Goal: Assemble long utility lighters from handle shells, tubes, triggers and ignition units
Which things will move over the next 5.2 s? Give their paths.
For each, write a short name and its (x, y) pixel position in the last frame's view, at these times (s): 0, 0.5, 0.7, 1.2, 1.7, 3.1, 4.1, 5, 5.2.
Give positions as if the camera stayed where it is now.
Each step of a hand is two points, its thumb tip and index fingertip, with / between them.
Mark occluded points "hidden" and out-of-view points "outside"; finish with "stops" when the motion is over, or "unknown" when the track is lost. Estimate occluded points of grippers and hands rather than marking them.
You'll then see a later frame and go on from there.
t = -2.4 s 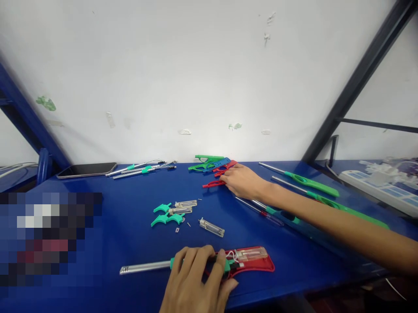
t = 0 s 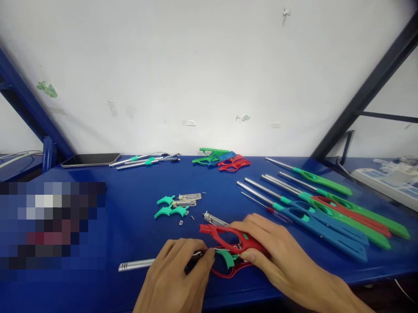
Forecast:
red handle shell half: (235, 239) (238, 249) (240, 249) (236, 255) (234, 256) (234, 257) (235, 257) (231, 255) (231, 254)
left hand: (196, 257)/(215, 253) (198, 253)/(211, 254) (198, 254)/(213, 257) (195, 255)/(210, 233) (201, 262)/(221, 238) (213, 267)/(218, 234) (210, 266)/(219, 239) (210, 265)/(220, 240) (212, 264)/(217, 248)
right hand: (237, 248)/(224, 234) (238, 271)/(228, 239) (241, 269)/(231, 241) (234, 274)/(224, 247) (227, 280)/(218, 254) (231, 273)/(221, 253) (229, 278)/(215, 247) (229, 271)/(218, 255) (228, 271)/(218, 257)

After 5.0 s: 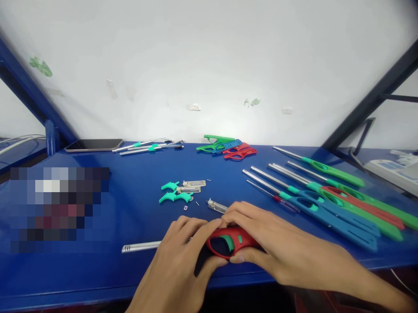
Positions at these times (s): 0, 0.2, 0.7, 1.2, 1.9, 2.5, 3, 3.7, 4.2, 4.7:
red lighter body with metal tube: (216, 244) (215, 244) (216, 245) (218, 244) (217, 244) (217, 245) (217, 243) (225, 243) (225, 246) (225, 241)
red handle shell half: (238, 240) (238, 240) (238, 241) (239, 240) (238, 239) (238, 240) (240, 239) (244, 239) (244, 244) (244, 245)
left hand: (214, 248)/(226, 225) (216, 247)/(223, 233) (217, 248)/(223, 232) (213, 248)/(225, 231) (210, 244)/(227, 236) (215, 245)/(221, 233) (219, 250)/(222, 232) (200, 249)/(217, 242) (214, 245)/(225, 237) (199, 254)/(221, 240)
right hand: (233, 255)/(223, 240) (232, 254)/(222, 242) (233, 252)/(223, 245) (234, 255)/(228, 248) (233, 255)/(221, 244) (237, 266)/(222, 239) (251, 239)/(233, 230) (255, 250)/(254, 242) (259, 253)/(256, 258) (260, 250)/(254, 232)

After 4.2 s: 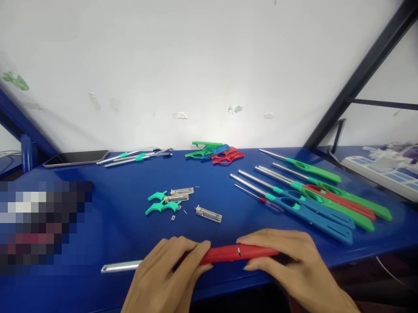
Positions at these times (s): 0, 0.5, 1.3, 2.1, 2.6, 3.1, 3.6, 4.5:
red handle shell half: (229, 250) (229, 252) (230, 255) (240, 247) (244, 250) (243, 248) (228, 249) (227, 249)
left hand: (199, 255)/(210, 245) (184, 267)/(206, 249) (194, 256)/(211, 247) (169, 256)/(197, 247) unknown
right hand: (243, 259)/(241, 263) (246, 255)/(240, 236) (243, 264)/(233, 250) (254, 255)/(248, 242) (259, 256)/(256, 247) (257, 259)/(254, 247) (244, 261)/(229, 253) (275, 200)/(268, 196)

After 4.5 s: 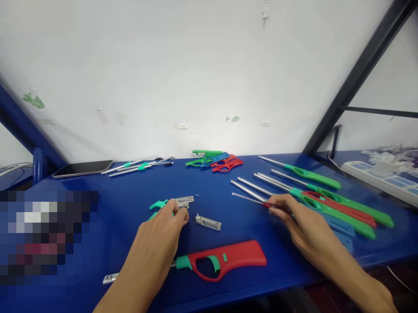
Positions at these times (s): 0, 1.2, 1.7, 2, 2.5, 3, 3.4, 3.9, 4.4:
red lighter body with metal tube: (204, 263) (198, 261) (203, 257) (214, 258) (170, 271) (172, 270) (173, 270) (173, 269) (186, 262)
screwdriver with dark red handle: (266, 204) (253, 255) (248, 261) (274, 236) (298, 251) (295, 257) (295, 258) (298, 261) (304, 245)
left hand: (172, 218)/(181, 222) (186, 214)/(200, 214) (201, 217)/(214, 220) (216, 223)/(230, 226) (226, 245)/(252, 220) (228, 249)/(258, 224) (228, 249)/(260, 223) (230, 254)/(263, 227) (243, 245)/(266, 224)
right hand: (273, 208)/(266, 204) (246, 248)/(245, 247) (241, 263)/(237, 244) (274, 229)/(282, 238) (304, 256)/(296, 254) (293, 265)/(295, 267) (294, 267)/(295, 269) (299, 270)/(298, 278) (274, 245)/(282, 250)

